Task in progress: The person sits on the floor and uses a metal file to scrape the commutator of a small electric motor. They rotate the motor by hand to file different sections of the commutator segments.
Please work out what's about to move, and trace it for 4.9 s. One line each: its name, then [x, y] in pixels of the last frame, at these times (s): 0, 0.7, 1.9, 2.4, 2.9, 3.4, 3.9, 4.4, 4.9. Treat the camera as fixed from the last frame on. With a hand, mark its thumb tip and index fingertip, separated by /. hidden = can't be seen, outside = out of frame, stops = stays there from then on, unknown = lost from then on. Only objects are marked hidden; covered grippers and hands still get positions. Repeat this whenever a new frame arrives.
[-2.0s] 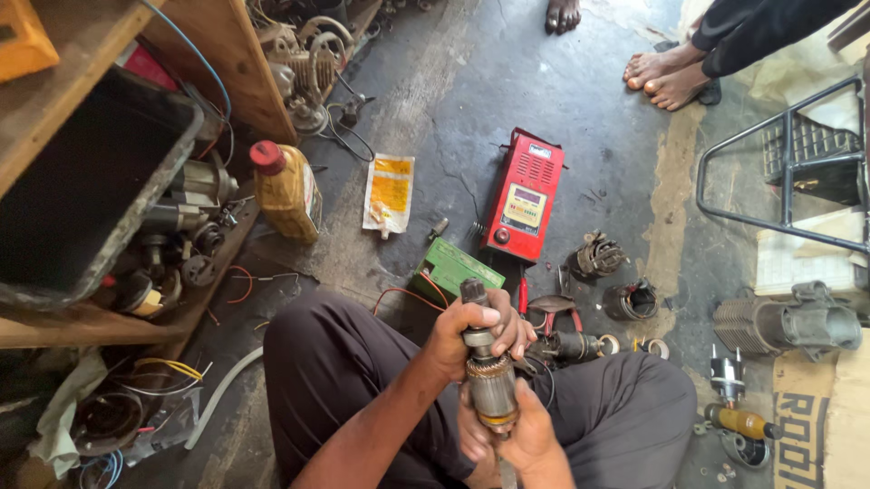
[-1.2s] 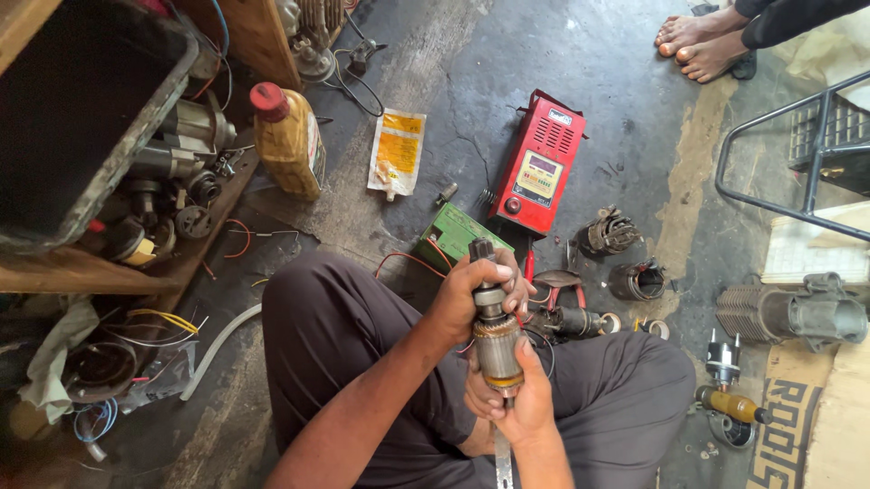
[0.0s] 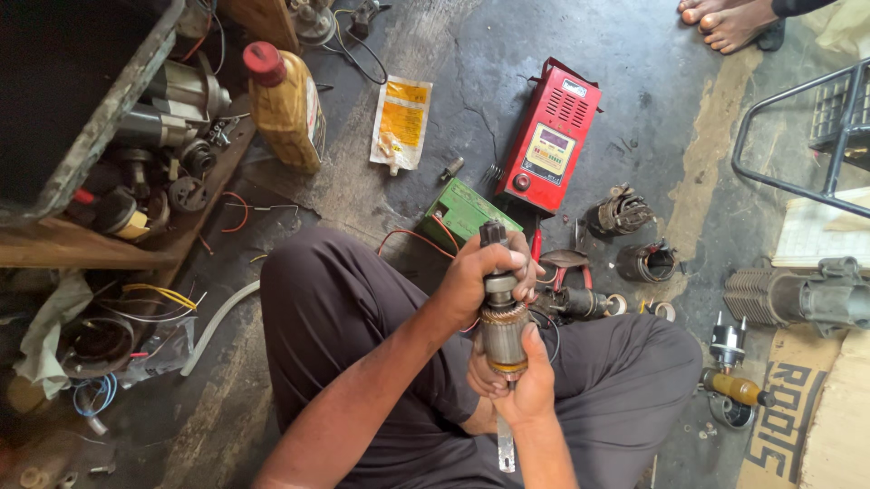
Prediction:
motor armature with pinion gear: [502, 307] [498, 308] [498, 310] [500, 314] [477, 274] [517, 343] [625, 408] [556, 404] [544, 382]
left hand: [515, 258]/[516, 275] [512, 257]/[514, 269] [510, 257]/[505, 269] [511, 260]/[511, 274] [450, 216]/[454, 227] [532, 291]/[536, 304] [616, 430]/[615, 390] [535, 412]/[564, 423] [539, 393]/[554, 390]
right hand: [537, 323]/[481, 352] [533, 327]/[478, 349] [535, 327]/[480, 354] [530, 332]/[476, 366] [542, 358]/[536, 348] [518, 396]/[485, 364] [525, 407]/[501, 384] [529, 399]/[498, 394] [529, 385]/[498, 396]

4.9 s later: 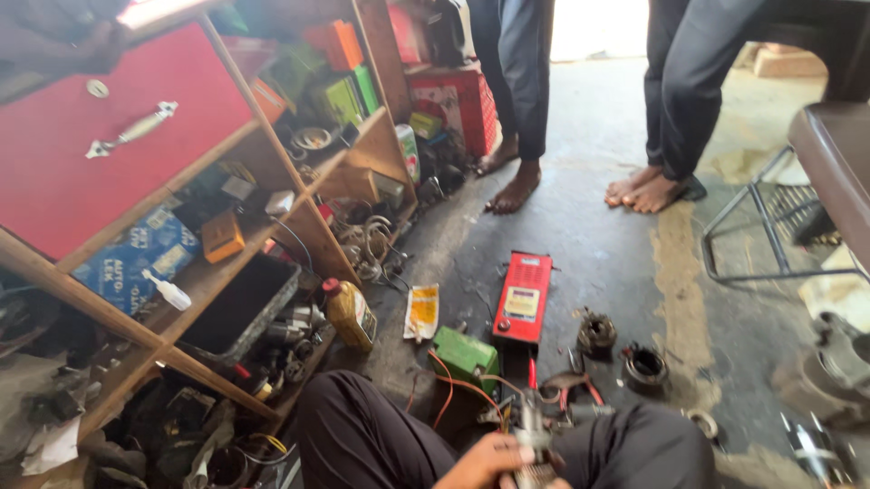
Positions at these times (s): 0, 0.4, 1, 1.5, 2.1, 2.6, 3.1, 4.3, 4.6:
motor armature with pinion gear: [533, 448] [474, 394] [560, 368] [576, 366] [560, 318] [523, 298] [520, 300] [529, 311] [525, 312]
flat metal file blade: outside outside outside [481, 440] [489, 431] [545, 442] [596, 425] [564, 359] [567, 354]
left hand: [527, 459]/[544, 461] [482, 364]/[489, 369] [605, 399]/[579, 361] [604, 357]/[584, 340] [581, 329]/[581, 298] [538, 303]/[529, 287] [556, 299]/[536, 307] [559, 310]/[539, 307] [552, 317]/[545, 307]
right hand: [517, 448]/[489, 461] [479, 424]/[471, 404] [528, 459]/[538, 429] [481, 446]/[498, 428] [489, 452]/[505, 413] [551, 471]/[557, 431] [590, 470]/[609, 419] [530, 402]/[562, 353] [533, 388]/[559, 335]

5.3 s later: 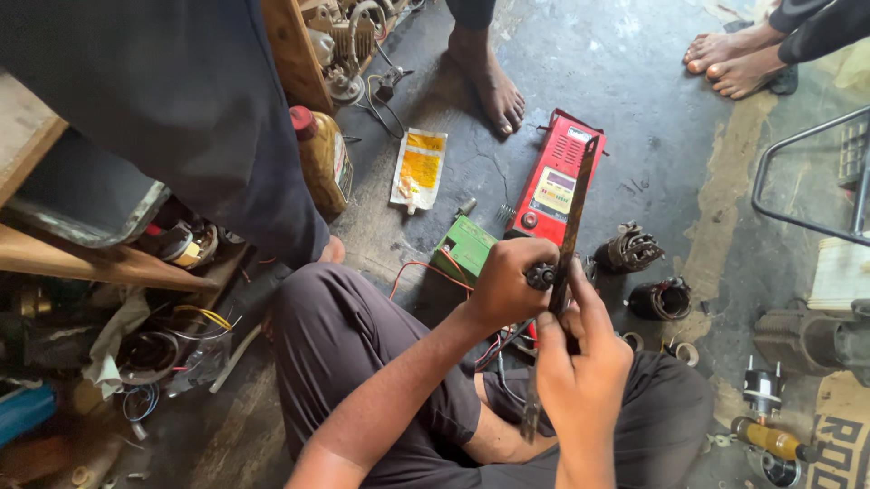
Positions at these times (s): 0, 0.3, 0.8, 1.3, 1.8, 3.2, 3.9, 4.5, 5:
motor armature with pinion gear: [540, 276] [537, 266] [533, 262] [536, 258] [539, 266] [536, 252] stops
flat metal file blade: [560, 288] [547, 328] [549, 305] [564, 314] [551, 331] [548, 303] [549, 288] [542, 328] [550, 319]
left hand: [568, 276]/[557, 266] [566, 267]/[557, 259] [564, 262]/[555, 252] [565, 257]/[546, 257] [571, 268]/[548, 258] [554, 262]/[554, 246] [566, 258]/[550, 247] [567, 257]/[554, 253] [563, 263]/[554, 257]
right hand: [546, 324]/[576, 271] [536, 354]/[566, 299] [535, 337]/[565, 281] [550, 350]/[591, 297] [537, 359]/[571, 303] [534, 333]/[572, 278] [534, 322]/[570, 264] [535, 352]/[564, 290] [546, 345]/[565, 280]

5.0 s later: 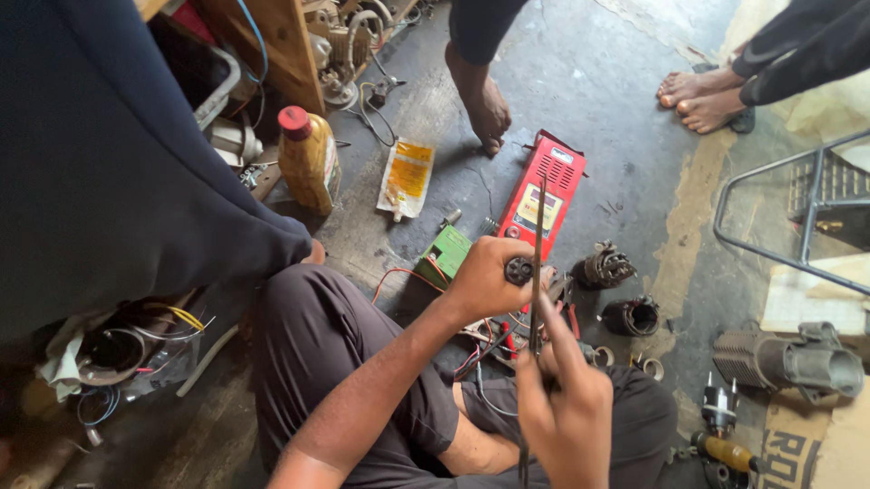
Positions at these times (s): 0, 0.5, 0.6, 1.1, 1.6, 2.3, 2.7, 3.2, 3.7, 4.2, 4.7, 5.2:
motor armature with pinion gear: [518, 270] [524, 278] [521, 275] [526, 274] [533, 273] [530, 284] [524, 276] [517, 268] [526, 274] [523, 267] [516, 259] [532, 259]
flat metal file blade: [533, 330] [541, 314] [540, 311] [533, 327] [553, 288] [542, 328] [533, 339] [535, 353] [538, 313] [534, 312] [527, 319] [550, 313]
left hand: [544, 277]/[535, 271] [552, 282]/[535, 277] [549, 281]/[537, 274] [553, 278]/[538, 270] [538, 284]/[536, 264] [546, 287]/[553, 265] [548, 283]/[557, 261] [549, 273]/[551, 258] [550, 277]/[551, 262] [556, 269]/[548, 237] [556, 264]/[542, 245] [545, 271]/[544, 243]
right hand: [528, 355]/[549, 293] [532, 338]/[553, 277] [530, 338]/[553, 275] [518, 353]/[556, 297] [534, 317]/[574, 267] [530, 348]/[559, 290] [521, 359]/[553, 299] [526, 366]/[564, 313] [523, 343]/[556, 288] [520, 338]/[554, 282] [518, 343]/[549, 285] [538, 333]/[570, 280]

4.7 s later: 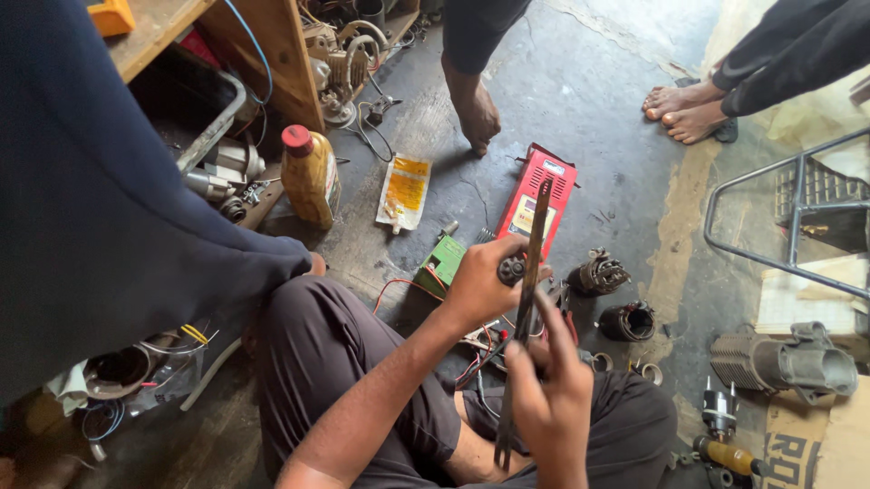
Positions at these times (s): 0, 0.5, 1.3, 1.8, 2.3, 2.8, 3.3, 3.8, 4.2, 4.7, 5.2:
motor armature with pinion gear: [511, 270] [526, 269] [525, 281] [521, 278] [533, 283] [528, 286] [501, 283] [509, 304] [504, 297] [499, 294] [503, 301]
flat metal file blade: [523, 326] [545, 320] [544, 324] [540, 318] [554, 322] [539, 338] [521, 343] [535, 352] [528, 332] [528, 345] [530, 339]
left hand: [549, 274]/[536, 256] [540, 281]/[538, 254] [543, 292]/[536, 275] [538, 290]/[531, 272] [547, 303]/[545, 271] [546, 294]/[530, 279] [528, 286]/[520, 274] [523, 315]/[519, 302] [525, 310]/[517, 298] [526, 310]/[514, 299] [527, 316]/[521, 305]
right hand: [515, 349]/[543, 293] [535, 340]/[563, 288] [538, 346]/[562, 291] [535, 337]/[559, 282] [543, 333]/[578, 285] [528, 358]/[557, 306] [515, 361]/[531, 305] [533, 371]/[544, 312] [526, 364]/[541, 307] [531, 378]/[540, 318] [532, 368]/[544, 312]

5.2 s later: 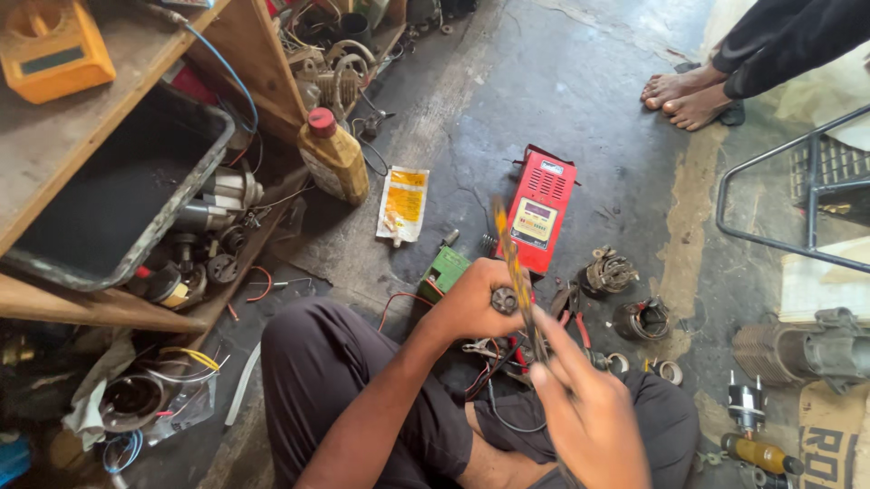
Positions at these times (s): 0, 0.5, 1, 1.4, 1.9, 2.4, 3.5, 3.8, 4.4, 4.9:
motor armature with pinion gear: [504, 300] [505, 293] [496, 281] [507, 285] [505, 283] [495, 273] [465, 257] [471, 260] [491, 273] [492, 264]
flat metal file blade: [533, 340] [524, 315] [512, 335] [520, 323] [511, 344] [504, 333] [484, 373] [482, 353] [504, 318] [502, 306]
left hand: [530, 315]/[523, 303] [531, 294]/[523, 287] [527, 281]/[523, 266] [532, 284]/[515, 276] [528, 281]/[513, 274] [522, 273]/[511, 265] [499, 247]/[483, 258] [502, 250]/[486, 258] [525, 283]/[506, 273] [522, 270]/[510, 233]
right hand: [537, 369]/[546, 310] [523, 352]/[539, 297] [509, 362]/[531, 301] [510, 350]/[539, 296] [506, 362]/[537, 304] [496, 358]/[523, 301] [478, 390]/[503, 338] [476, 375]/[497, 323] [487, 324]/[508, 289] [493, 318]/[517, 283]

